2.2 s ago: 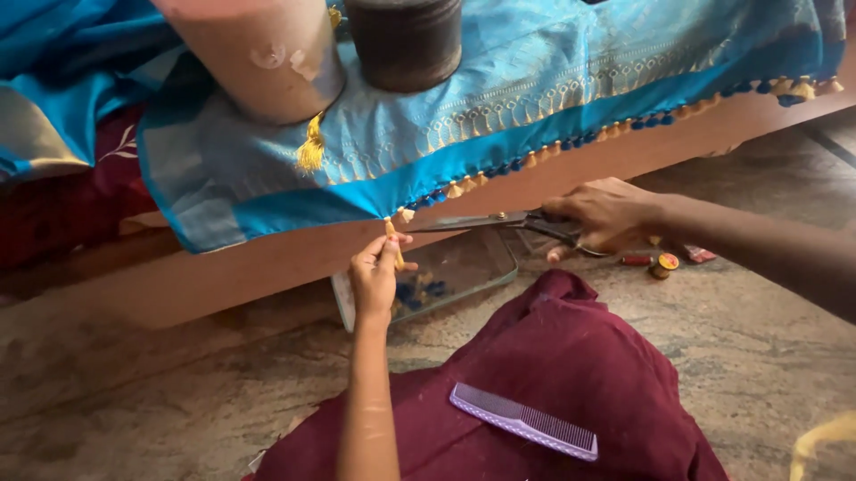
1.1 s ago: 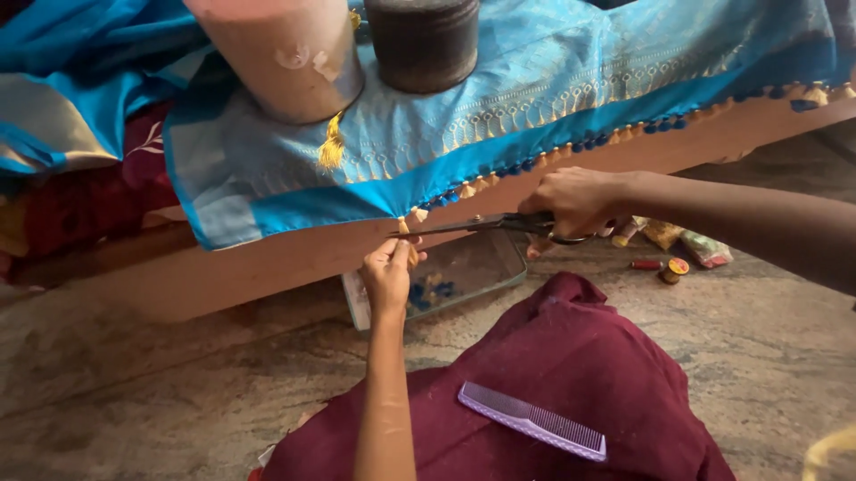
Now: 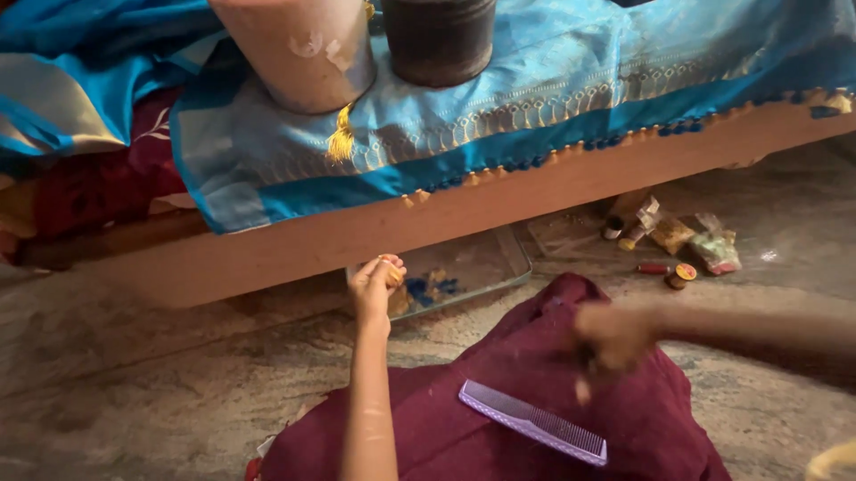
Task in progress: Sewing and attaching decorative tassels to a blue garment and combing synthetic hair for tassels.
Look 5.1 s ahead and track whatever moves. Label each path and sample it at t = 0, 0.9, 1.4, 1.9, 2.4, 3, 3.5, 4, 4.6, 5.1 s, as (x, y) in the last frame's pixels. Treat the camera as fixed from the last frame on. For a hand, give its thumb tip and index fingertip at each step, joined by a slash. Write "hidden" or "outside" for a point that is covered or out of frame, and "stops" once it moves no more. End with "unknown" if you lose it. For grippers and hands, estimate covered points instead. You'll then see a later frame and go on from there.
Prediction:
needle with short yellow thread tuft: (393, 277) (430, 303) (534, 339) stops
blue saree with tassels: (481, 127) (481, 127) (481, 127) (481, 127) (442, 127) (445, 125) (460, 126) (465, 121) (451, 133) (438, 128)
left hand: (386, 260)/(396, 258) (387, 274)/(395, 271) (389, 279)/(386, 288) (356, 207)/(376, 203) (390, 217)/(396, 220) (406, 209)/(408, 211) (402, 206)/(402, 198) (388, 196)/(401, 189) (414, 207)/(407, 216) (341, 194)/(395, 170)
right hand: (582, 397)/(589, 374) (463, 336)/(474, 340) (602, 399)/(611, 403) (462, 288)/(467, 288) (419, 215)/(417, 216) (448, 184)/(449, 185) (424, 205)/(426, 198) (466, 218)/(466, 208) (593, 122)/(586, 127) (609, 114)/(597, 113)

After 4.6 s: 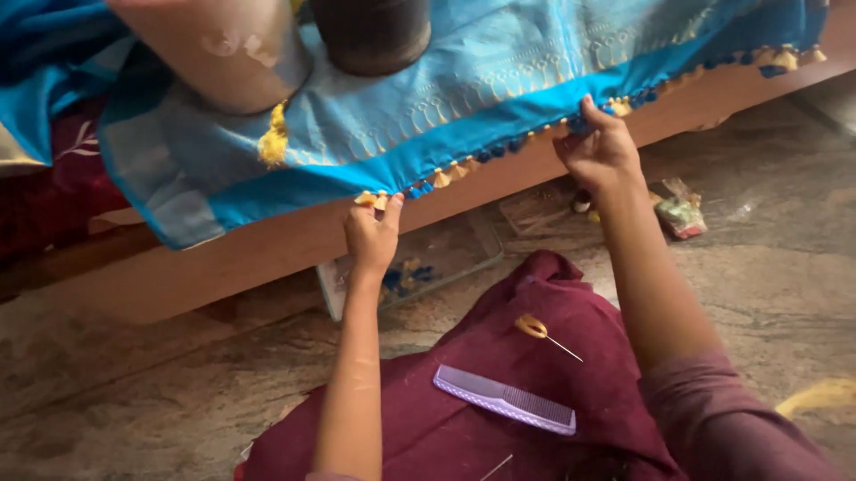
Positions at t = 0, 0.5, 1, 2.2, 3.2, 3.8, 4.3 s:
blue saree with tassels: (435, 114) (419, 106) (421, 98) (440, 117) (449, 124) (445, 122) (435, 121)
left hand: (399, 195)/(392, 205) (315, 189)/(374, 157) (306, 198)/(374, 161) (364, 206)/(379, 203) (405, 199)/(413, 190) (422, 192)/(426, 188) (403, 197)/(434, 182)
right hand: (588, 93)/(580, 98) (606, 83)/(592, 83) (613, 82)/(602, 88) (615, 110)/(607, 114) (614, 118)/(605, 123) (612, 117)/(603, 124) (607, 122)/(602, 129)

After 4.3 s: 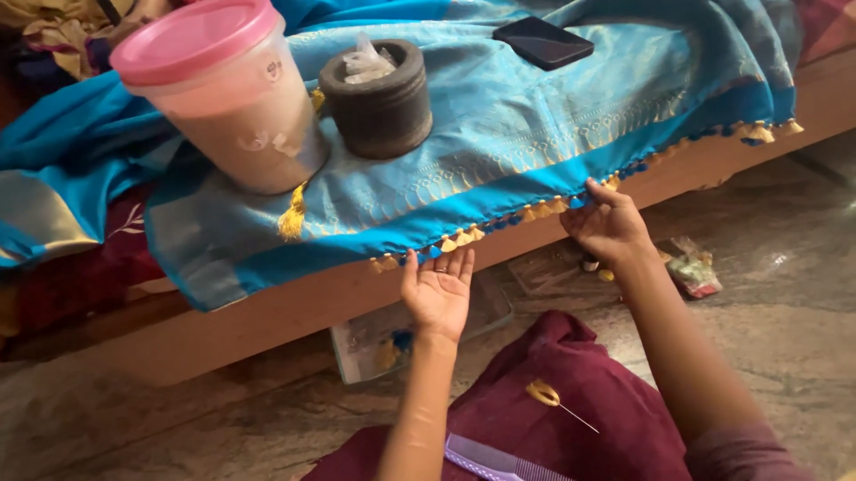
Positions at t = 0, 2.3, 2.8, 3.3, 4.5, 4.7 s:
long yellow thread bundle: hidden outside outside hidden (477, 383) (476, 378)
blue saree with tassels: (439, 184) hidden (410, 133) stops
right hand: (592, 181)/(588, 188) (694, 459)/(702, 449) (740, 469)/(745, 463) (703, 338)/(707, 337) (579, 341)/(589, 337) (532, 388)/(527, 378)

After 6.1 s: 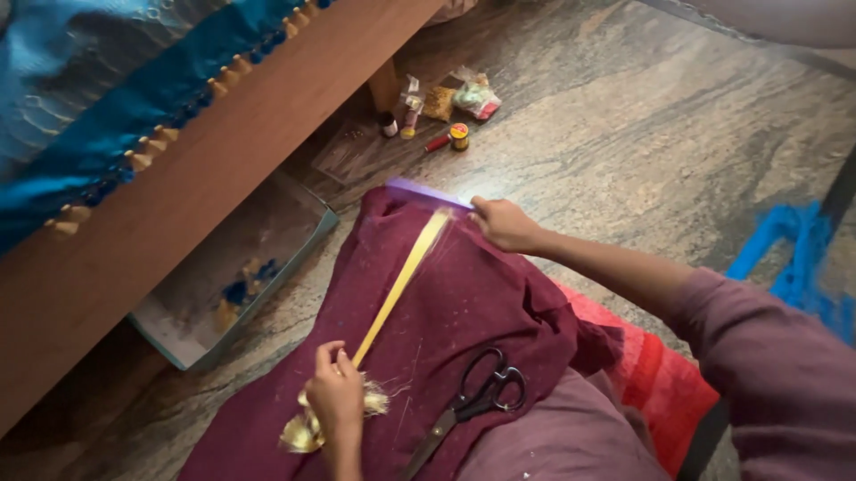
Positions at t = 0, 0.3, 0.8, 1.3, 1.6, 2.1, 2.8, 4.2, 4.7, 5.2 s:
purple comb: (435, 196) (370, 270) (452, 181) (422, 276) (455, 228) (386, 215) (407, 177) (431, 175) (442, 240) (476, 308)
long yellow thread bundle: (379, 326) (377, 327) (379, 326) (371, 326) (377, 323) (376, 323) (377, 323) (373, 323) (353, 334) (322, 322)
left hand: (342, 357)/(344, 351) (342, 358)/(341, 354) (344, 355)/(346, 350) (343, 356)/(345, 352) (345, 354)/(346, 349) (344, 359)/(345, 354) (343, 361)/(345, 356) (331, 361)/(329, 350) (310, 356)/(305, 344) (283, 305)/(274, 295)
right hand: (471, 217)/(474, 211) (442, 278)/(426, 267) (467, 218)/(476, 218) (479, 286)/(461, 272) (496, 251)/(497, 244) (455, 233)/(441, 205) (440, 218)/(449, 203) (472, 208)/(472, 198) (487, 231)/(468, 223) (348, 309)/(322, 286)

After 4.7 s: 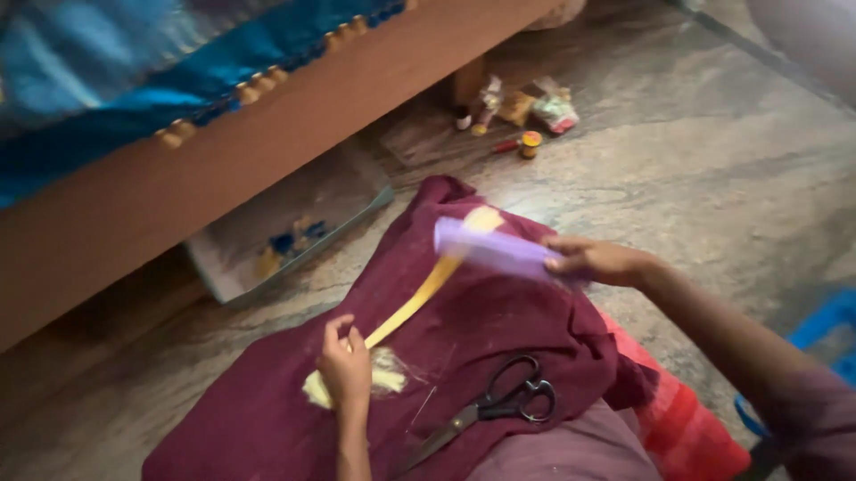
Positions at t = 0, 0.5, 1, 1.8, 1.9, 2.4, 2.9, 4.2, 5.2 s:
purple comb: (506, 253) (524, 331) stops
long yellow thread bundle: (395, 322) (382, 301) (307, 322) (225, 457) (222, 468) outside (221, 480) outside outside
thin sewing needle: (421, 408) (421, 408) (421, 408) (421, 408) (421, 408) (421, 408) (421, 408) hidden (366, 323)
left hand: (352, 332)/(349, 320) (351, 276)/(345, 265) (263, 312)/(256, 299) outside outside (344, 349)/(340, 352) (367, 371)/(364, 363) (333, 355)/(336, 349) (346, 342)/(350, 336)
right hand: (549, 254)/(531, 242) (408, 296)/(389, 268) (387, 296)/(388, 305) (360, 341)/(361, 346) (356, 344)/(357, 350) (365, 356)/(361, 360) (373, 365)/(364, 363) (411, 416)/(405, 413) (377, 321)/(384, 322)

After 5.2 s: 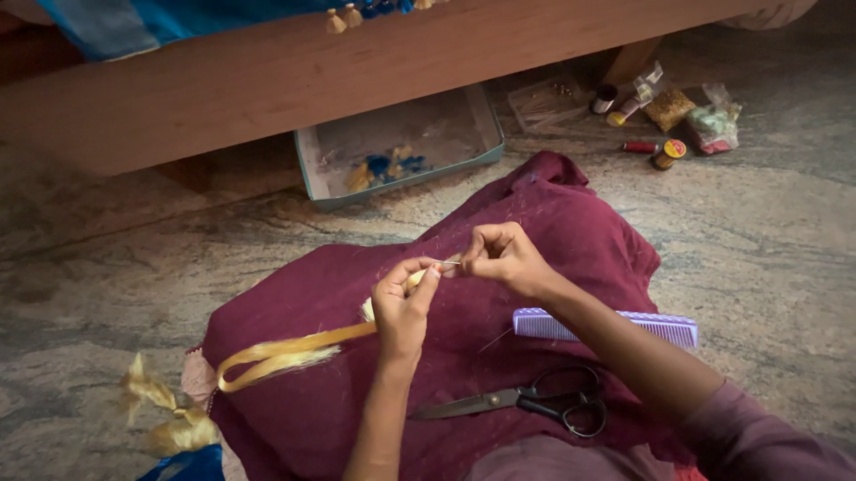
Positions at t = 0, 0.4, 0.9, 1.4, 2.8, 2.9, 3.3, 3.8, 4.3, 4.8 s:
long yellow thread bundle: (294, 346) (293, 347) (301, 348) (303, 348) (333, 359) (335, 357) (332, 358) (342, 360) stops
thin sewing needle: (448, 263) (443, 265) (434, 265) (435, 272) (473, 306) (475, 307) (470, 301) hidden hidden hidden
left hand: (435, 269)/(439, 265) (426, 266)/(430, 265) (415, 260)/(424, 265) (422, 261)/(427, 261) (452, 282)/(445, 265) (459, 290)/(449, 271) (454, 275)/(454, 257) (428, 262)/(423, 243) (438, 268)/(433, 249) (438, 268)/(432, 249)
right hand: (468, 262)/(475, 265) (458, 267)/(465, 268) (446, 273)/(450, 277) (445, 276)/(437, 266) (454, 262)/(452, 270) (455, 266)/(452, 273) (459, 261)/(455, 264) (467, 266)/(461, 263) (455, 269)/(455, 267) (456, 262)/(453, 265)

